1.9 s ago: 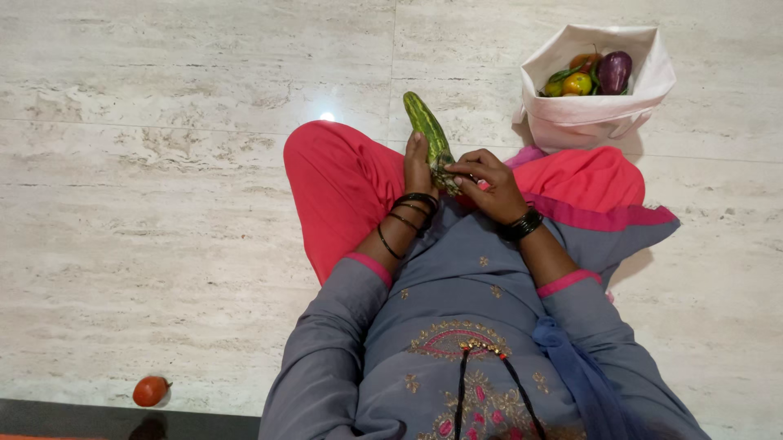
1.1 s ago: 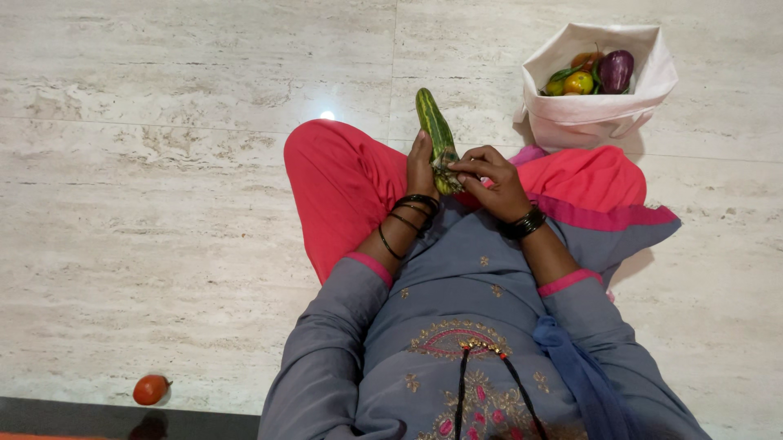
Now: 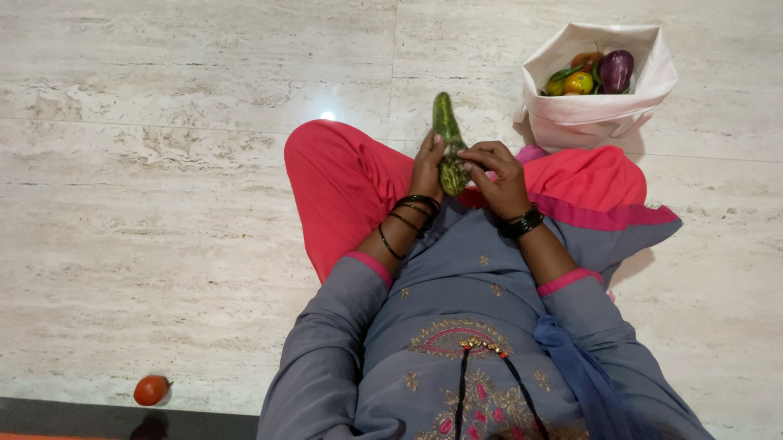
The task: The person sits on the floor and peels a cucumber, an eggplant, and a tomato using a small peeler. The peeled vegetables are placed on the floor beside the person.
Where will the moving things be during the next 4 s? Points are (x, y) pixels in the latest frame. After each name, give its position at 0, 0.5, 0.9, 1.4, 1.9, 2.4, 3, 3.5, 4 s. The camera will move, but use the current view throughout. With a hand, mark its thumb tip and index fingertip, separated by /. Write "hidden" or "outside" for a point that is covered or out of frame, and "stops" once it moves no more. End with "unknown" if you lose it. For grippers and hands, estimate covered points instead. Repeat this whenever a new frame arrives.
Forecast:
green striped cucumber: (449, 143) (468, 148) (452, 138) (464, 144) (463, 146) (437, 132) (480, 153) (461, 142) (443, 135)
small dark patterned cloth: (456, 156) (476, 135) (454, 162) (476, 134) (467, 141) (449, 163) (497, 121) (467, 143) (457, 153)
left hand: (438, 135)/(447, 125) (457, 145)/(458, 129) (437, 133)/(450, 127) (451, 141)/(454, 130) (445, 138)/(465, 142) (420, 132)/(432, 121) (468, 146)/(479, 142) (448, 138)/(463, 132) (428, 133)/(441, 121)
right hand: (468, 166)/(463, 152) (484, 153)/(483, 138) (470, 169)/(462, 155) (480, 157)/(480, 138) (476, 160)/(475, 144) (460, 178)/(455, 161) (499, 140)/(501, 122) (476, 160)/(473, 144) (467, 171)/(462, 153)

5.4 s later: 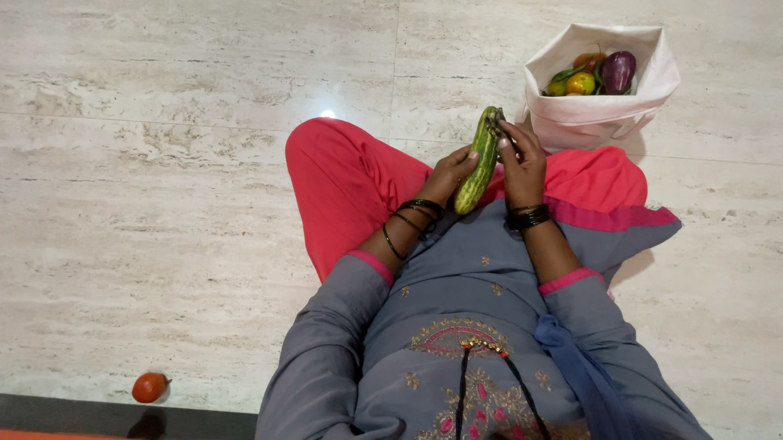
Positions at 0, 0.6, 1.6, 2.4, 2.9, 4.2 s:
green striped cucumber: (480, 161) (456, 142) (481, 163) (475, 158) (433, 133) (486, 163)
small dark patterned cloth: (497, 122) (467, 142) (501, 123) (492, 126) (446, 164) (504, 122)
left hand: (476, 153)/(487, 146) (446, 137)/(461, 132) (473, 155)/(486, 150) (469, 147)/(482, 145) (416, 132)/(427, 126) (478, 160)/(484, 149)
right hand: (502, 140)/(501, 123) (475, 161)/(471, 144) (503, 141)/(503, 124) (497, 145)/(497, 129) (459, 179)/(452, 163) (506, 138)/(508, 122)

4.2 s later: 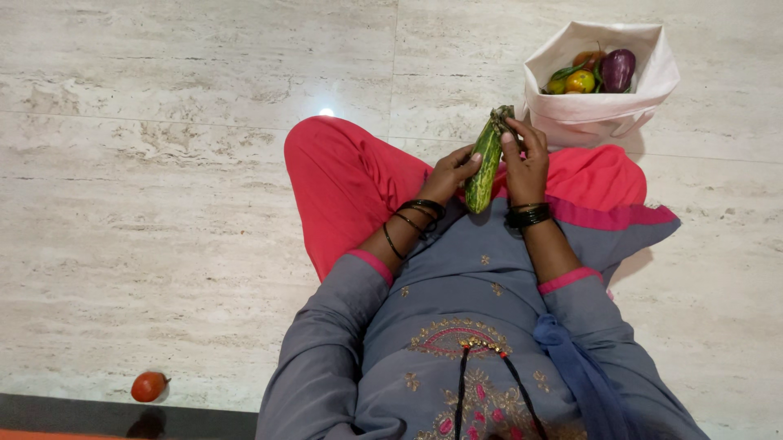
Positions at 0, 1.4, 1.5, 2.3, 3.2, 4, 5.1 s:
green striped cucumber: (486, 160) (441, 129) (461, 137) (448, 134) (456, 137) (447, 140) (479, 155)
small dark patterned cloth: (504, 119) (451, 154) (467, 142) (456, 152) (463, 142) (455, 152) (495, 124)
left hand: (478, 157)/(484, 146) (428, 130)/(441, 126) (447, 137)/(460, 133) (433, 131)/(452, 135) (443, 136)/(458, 137) (431, 129)/(455, 135) (470, 149)/(484, 148)
right hand: (505, 135)/(508, 119) (463, 169)/(457, 154) (474, 159)/(472, 142) (467, 168)/(461, 150) (472, 161)/(469, 144) (466, 168)/(461, 150) (500, 141)/(499, 125)

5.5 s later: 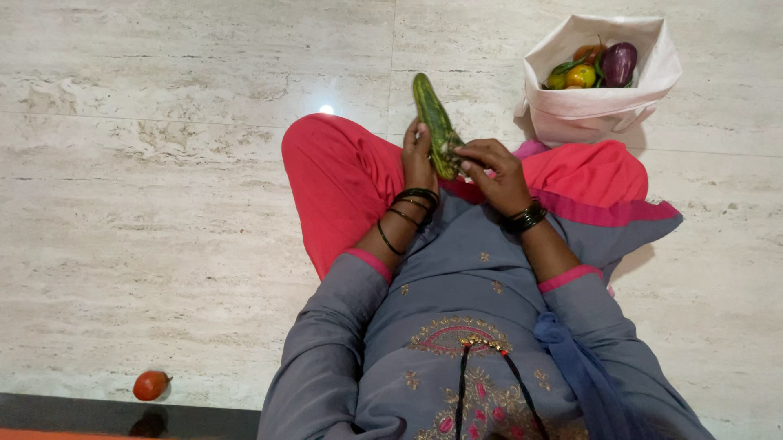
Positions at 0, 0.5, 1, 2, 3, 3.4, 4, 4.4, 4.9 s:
green striped cucumber: (436, 126) (481, 152) (436, 127) (453, 128) (479, 148) (453, 127) (487, 149) (433, 124) (484, 149)
small dark patterned cloth: (451, 152) (501, 119) (445, 162) (453, 153) (500, 123) (456, 151) (511, 118) (449, 161) (503, 119)
left hand: (422, 126)/(426, 116) (473, 144)/(482, 136) (418, 124)/(432, 117) (438, 127)/(449, 120) (468, 141)/(480, 142) (438, 129)/(448, 121) (471, 147)/(484, 144) (420, 127)/(432, 121) (473, 147)/(484, 148)
right hand: (466, 166)/(459, 151) (504, 136)/(505, 119) (457, 176)/(450, 160) (465, 165)/(462, 152) (499, 140)/(503, 126) (469, 166)/(464, 153) (513, 135)/(516, 121) (461, 173)/(456, 160) (506, 136)/(507, 122)

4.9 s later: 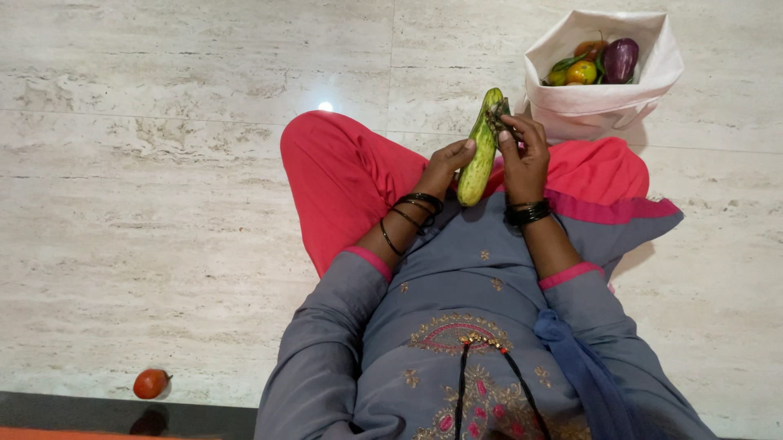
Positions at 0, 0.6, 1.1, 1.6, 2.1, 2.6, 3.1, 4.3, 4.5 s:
green striped cucumber: (481, 147) (453, 130) (451, 129) (473, 145) (430, 131) (478, 153) (442, 133) (484, 154) (458, 130)
small dark patterned cloth: (499, 116) (460, 140) (464, 135) (487, 122) (444, 160) (495, 115) (449, 150) (504, 112) (466, 135)
left hand: (470, 144)/(481, 145) (440, 126)/(457, 126) (439, 131)/(444, 125) (465, 141)/(479, 141) (411, 123)/(429, 122) (475, 147)/(485, 142) (429, 126)/(440, 125) (477, 151)/(481, 139) (445, 131)/(445, 122)
right hand: (503, 133)/(504, 119) (470, 157)/(467, 142) (472, 154)/(470, 138) (492, 137)/(493, 123) (455, 173)/(449, 158) (501, 132)/(500, 116) (463, 164)/(457, 149) (504, 132)/(507, 113) (476, 154)/(474, 136)

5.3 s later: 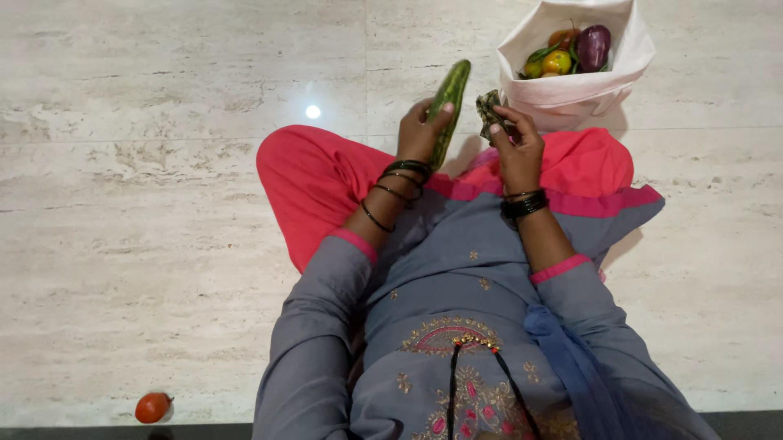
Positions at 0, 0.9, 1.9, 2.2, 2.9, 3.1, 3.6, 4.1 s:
green striped cucumber: (445, 114) (367, 104) (369, 66) stops
small dark patterned cloth: (489, 111) (598, 69) (511, 113) (498, 117) (439, 129) (456, 120) (442, 136) (459, 120)
purple eggplant with long stem: (593, 48) (588, 80) (476, 121) (450, 121) (432, 127) (453, 137) (432, 124) (456, 139)
left hand: (450, 107)/(440, 103) (373, 123)/(355, 97) (465, 119)/(468, 102) (423, 106)/(447, 106) (414, 119)/(429, 118) (433, 122)/(446, 129) (405, 119)/(424, 119) (431, 125)/(439, 120)
right hand: (492, 127)/(495, 108) (596, 87)/(604, 61) (494, 115)/(515, 101) (485, 118)/(499, 109) (445, 145)/(443, 126) (467, 133)/(465, 118) (452, 148)/(449, 134) (469, 130)/(465, 118)

